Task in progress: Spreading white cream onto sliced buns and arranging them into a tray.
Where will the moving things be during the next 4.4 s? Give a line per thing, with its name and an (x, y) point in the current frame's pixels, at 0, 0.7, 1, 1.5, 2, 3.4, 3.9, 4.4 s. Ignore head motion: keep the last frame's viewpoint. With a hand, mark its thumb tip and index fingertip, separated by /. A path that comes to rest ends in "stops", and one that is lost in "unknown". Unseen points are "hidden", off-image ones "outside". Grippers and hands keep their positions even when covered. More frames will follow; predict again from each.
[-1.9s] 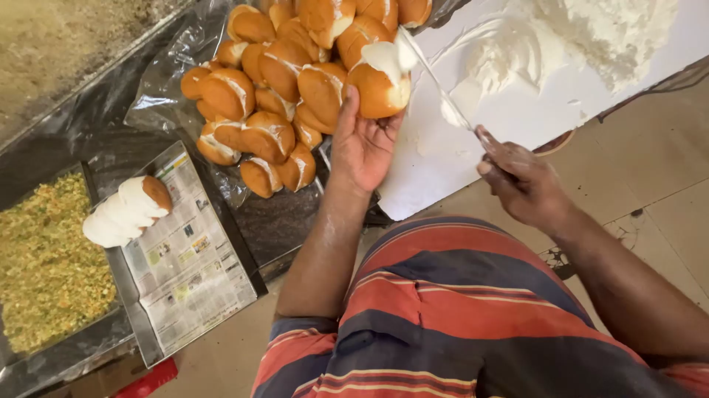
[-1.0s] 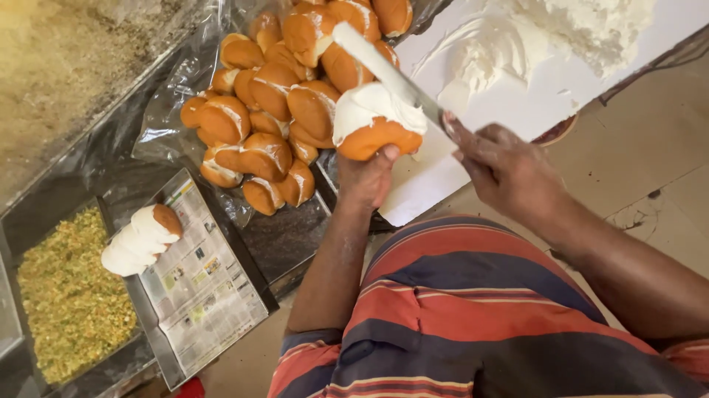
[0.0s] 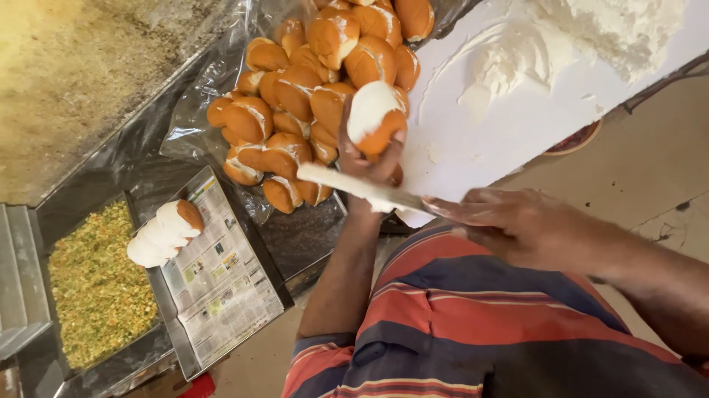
icing spatula with dark blue handle: (412, 202) (441, 152) (468, 111) (434, 128) (422, 128) hidden hidden (600, 85)
cream-filled sliced bun: (376, 117) (373, 128) (393, 125) (365, 107) (343, 134) (209, 211) (209, 200) (196, 209)
left hand: (401, 134)/(352, 99) (345, 122)/(373, 111) (360, 115)/(382, 103) (338, 122)/(358, 101) (379, 155)/(318, 118) (223, 201)/(213, 224) (226, 187)/(197, 242) (230, 169)/(197, 207)
right hand: (464, 231)/(427, 192) (472, 182)/(459, 152) (509, 145)/(487, 110) (464, 169)/(449, 144) (448, 169)/(431, 130) unknown

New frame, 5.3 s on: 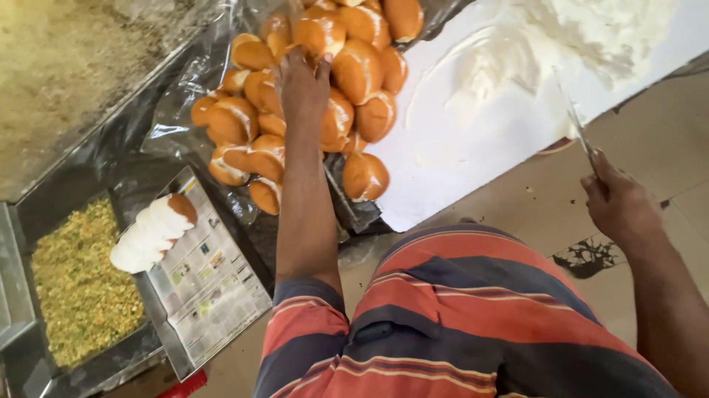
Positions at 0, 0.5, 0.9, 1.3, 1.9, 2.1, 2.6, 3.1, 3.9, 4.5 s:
icing spatula with dark blue handle: (583, 138) (567, 133) (543, 149) (485, 150) (434, 156) (457, 156) (453, 144) (438, 129) (450, 133) (440, 117)
cream-filled sliced bun: (357, 70) (359, 60) (332, 82) (287, 142) (340, 167) (316, 162) (337, 162) (343, 141) (342, 128) (348, 94)
left hand: (329, 59)/(302, 51) (372, 76)/(315, 71) (350, 94)/(322, 76) (287, 136)/(321, 99) (335, 138)/(358, 125) (307, 136)/(334, 124) (336, 133)/(360, 123) (329, 116)/(355, 107) (323, 102)/(341, 92) (337, 104)/(358, 84)
right hand: (586, 183)/(598, 155) (582, 172)/(579, 142) (564, 172)/(556, 150) (512, 183)/(492, 159) (464, 183)/(443, 154) (497, 174)/(479, 162) (485, 170)/(465, 146) (457, 169)/(442, 131) (478, 161)/(456, 132) (461, 163)/(451, 121)

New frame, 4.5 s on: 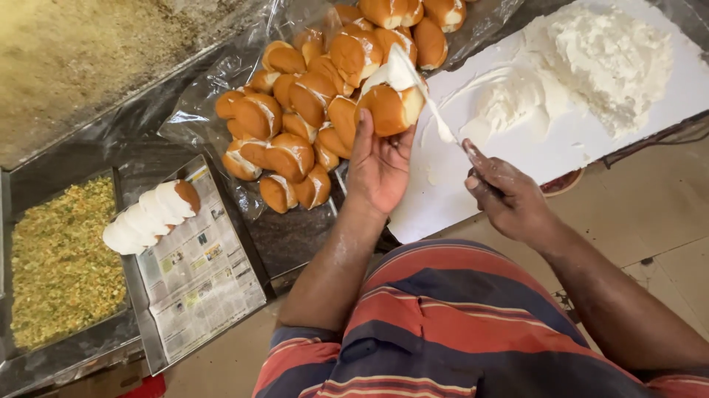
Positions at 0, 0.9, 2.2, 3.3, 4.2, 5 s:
icing spatula with dark blue handle: (455, 139) (459, 116) (442, 115) (443, 149) (444, 137) (383, 233)
cream-filled sliced bun: (390, 99) (403, 141) (398, 153) (381, 119) (385, 138) (356, 135)
left hand: (362, 114)/(383, 98) (419, 168)/(399, 130) (372, 133)/(406, 134) (355, 131)/(376, 113) (409, 163)/(354, 110) (381, 152)/(351, 127)
right hand: (469, 185)/(465, 144) (478, 170)/(474, 130) (457, 161)/(451, 119) (470, 196)/(455, 164) (458, 187)/(445, 146) (427, 259)/(388, 218)

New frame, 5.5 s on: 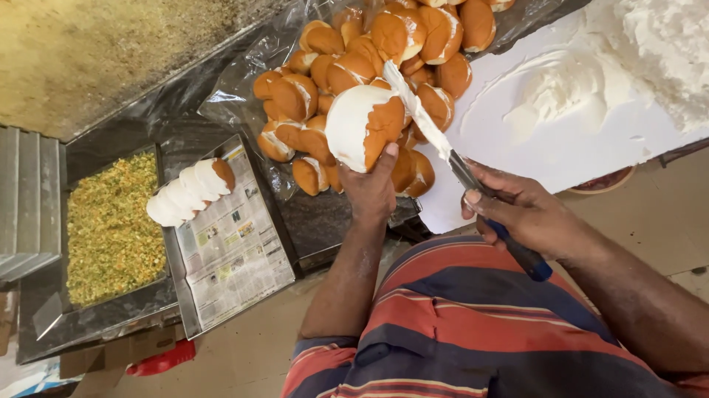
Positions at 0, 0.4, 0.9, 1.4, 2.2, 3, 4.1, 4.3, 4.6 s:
icing spatula with dark blue handle: (452, 158) (493, 138) (619, 186) (613, 151) (571, 129) (306, 167) (237, 180) (251, 171) (377, 145)
cream-filled sliced bun: (214, 177) (214, 177) (214, 177) (214, 177) (214, 177) (212, 216) (213, 194) stops
cream-filled sliced bun: (364, 127) (320, 135) (243, 176) (234, 174) (231, 175) (231, 210) (230, 192) stops
newspaper-lined metal tray: (229, 235) (229, 235) (229, 235) (229, 235) (229, 235) (181, 297) (137, 316) (228, 231) (228, 231)
left hand: (391, 148)/(359, 122) (328, 148)/(311, 133) (257, 173)/(240, 186) (253, 166)/(214, 218) (272, 183)/(226, 209) (262, 238)/(216, 258) (242, 209)/(186, 237) (254, 203)/(193, 226) (252, 175)/(196, 196)
right hand: (469, 197)/(454, 165) (514, 188)/(512, 197) (607, 182)/(604, 200) (615, 183)/(619, 200) (578, 167)/(582, 166) (317, 200)/(324, 183) (246, 198)/(239, 177) (264, 193)/(265, 175) (386, 174)/(384, 158)

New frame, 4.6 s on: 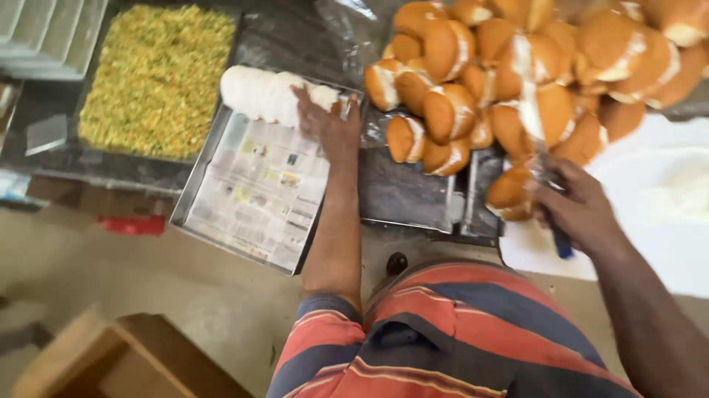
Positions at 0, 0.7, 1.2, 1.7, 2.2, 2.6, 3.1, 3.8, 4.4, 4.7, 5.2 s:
icing spatula with dark blue handle: (537, 149) outside (692, 259) (649, 251) (662, 246) (617, 240) (706, 180) (651, 216) (665, 190) (692, 211) outside
cream-filled sliced bun: (553, 114) (525, 84) (543, 138) (569, 186) (584, 178) (599, 156) (625, 165) (601, 134) (644, 121) (622, 98) (610, 148)
left hand: (355, 100)/(289, 91) (533, 104)/(503, 76) (549, 128)/(547, 118) (579, 146)/(594, 148) (594, 138)/(607, 151) (617, 121)/(611, 134) (634, 126)/(644, 146) (600, 102)/(602, 105) (623, 118)/(638, 107) (588, 106)/(605, 95) (613, 192)/(608, 145)
right hand: (531, 186)/(530, 167) outside (695, 294)/(698, 271) (642, 300)/(659, 260) (669, 289)/(673, 270) (636, 287)/(626, 256) (674, 223)/(706, 184) (656, 269)/(664, 252) (640, 245)/(680, 214) (663, 269)/(701, 239) (682, 246)/outside

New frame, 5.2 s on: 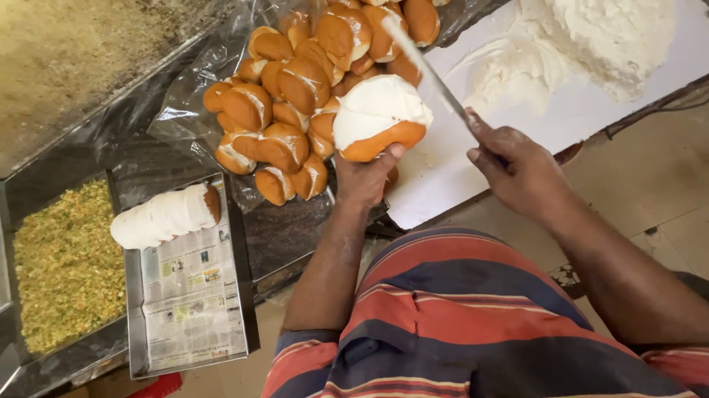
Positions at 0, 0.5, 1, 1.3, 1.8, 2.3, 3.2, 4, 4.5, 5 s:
icing spatula with dark blue handle: (454, 105) (408, 118) (440, 140) (426, 126) (413, 100) (433, 110) (415, 121) (330, 178) (431, 141) (463, 140)
cream-filled sliced bun: (380, 117) (390, 126) (379, 143) (381, 148) (381, 132) (356, 127) (319, 138) (321, 168) (219, 193) (221, 191)
left hand: (400, 149)/(381, 115) (426, 149)/(368, 99) (349, 142)/(360, 118) (350, 133)/(377, 125) (344, 129)/(380, 117) (323, 129)/(348, 118) (334, 169)/(321, 136) (356, 182)/(301, 157) (235, 195)/(215, 206) (239, 200)/(199, 225)
right hand: (472, 156)/(470, 112) (436, 182)/(426, 132) (467, 179)/(443, 148) (453, 153)/(435, 128) (425, 140)/(419, 98) (465, 146)/(444, 115) (436, 163)/(425, 123) (372, 222)/(346, 188) (455, 181)/(443, 149) (476, 173)/(474, 139)

